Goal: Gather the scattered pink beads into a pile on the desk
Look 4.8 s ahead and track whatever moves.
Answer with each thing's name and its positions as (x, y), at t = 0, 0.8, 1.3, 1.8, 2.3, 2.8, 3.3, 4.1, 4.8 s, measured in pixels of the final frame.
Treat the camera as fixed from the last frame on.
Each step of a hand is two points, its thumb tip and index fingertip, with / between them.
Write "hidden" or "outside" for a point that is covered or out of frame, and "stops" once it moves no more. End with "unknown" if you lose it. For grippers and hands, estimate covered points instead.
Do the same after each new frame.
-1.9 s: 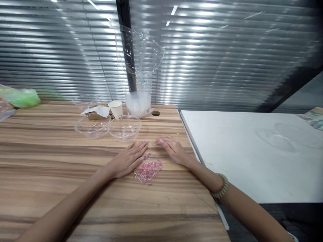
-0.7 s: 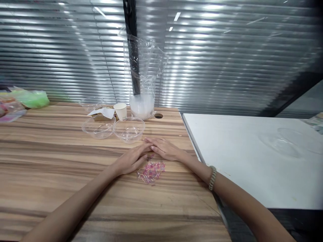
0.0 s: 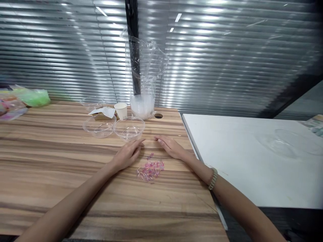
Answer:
left hand: (140, 149)/(146, 138) (142, 149)/(146, 151) (143, 150)/(146, 151) (148, 156)/(151, 157) (148, 158)/(149, 159) (148, 160)/(149, 161) (148, 160)/(150, 161) (152, 158)/(158, 157) (143, 150)/(147, 146)
right hand: (159, 140)/(153, 138) (161, 151)/(158, 150) (160, 158)/(160, 158) (161, 148)/(160, 148) (158, 160)/(152, 158) (157, 163)/(151, 159) (157, 165)/(151, 161) (161, 152)/(159, 156) (161, 151)/(159, 154)

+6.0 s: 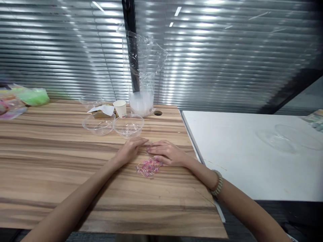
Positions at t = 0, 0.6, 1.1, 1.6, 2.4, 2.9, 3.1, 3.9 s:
left hand: (141, 143)/(149, 141) (141, 146)/(147, 144) (145, 145)/(150, 143) (142, 142)/(146, 140) (143, 144)/(148, 140) (147, 149)/(151, 142) (139, 143)/(145, 136) (139, 148)/(146, 145)
right hand: (154, 158)/(146, 154) (155, 154)/(148, 151) (157, 148)/(152, 149) (152, 153)/(145, 145) (154, 147)/(150, 140) (158, 140)/(155, 141) (157, 142)/(153, 140) (160, 139)/(156, 138)

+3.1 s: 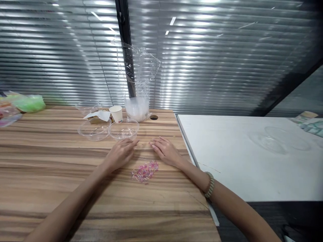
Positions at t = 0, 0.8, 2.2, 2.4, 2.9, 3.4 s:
left hand: (135, 148)/(141, 141) (135, 153)/(142, 151) (145, 159)/(148, 162) (143, 161)/(148, 165) (141, 164)/(148, 166) (144, 160)/(147, 163)
right hand: (153, 147)/(149, 145) (156, 143)/(152, 143) (154, 150)/(153, 153) (153, 158)/(153, 162) (152, 167)/(151, 165) (151, 168)/(150, 167)

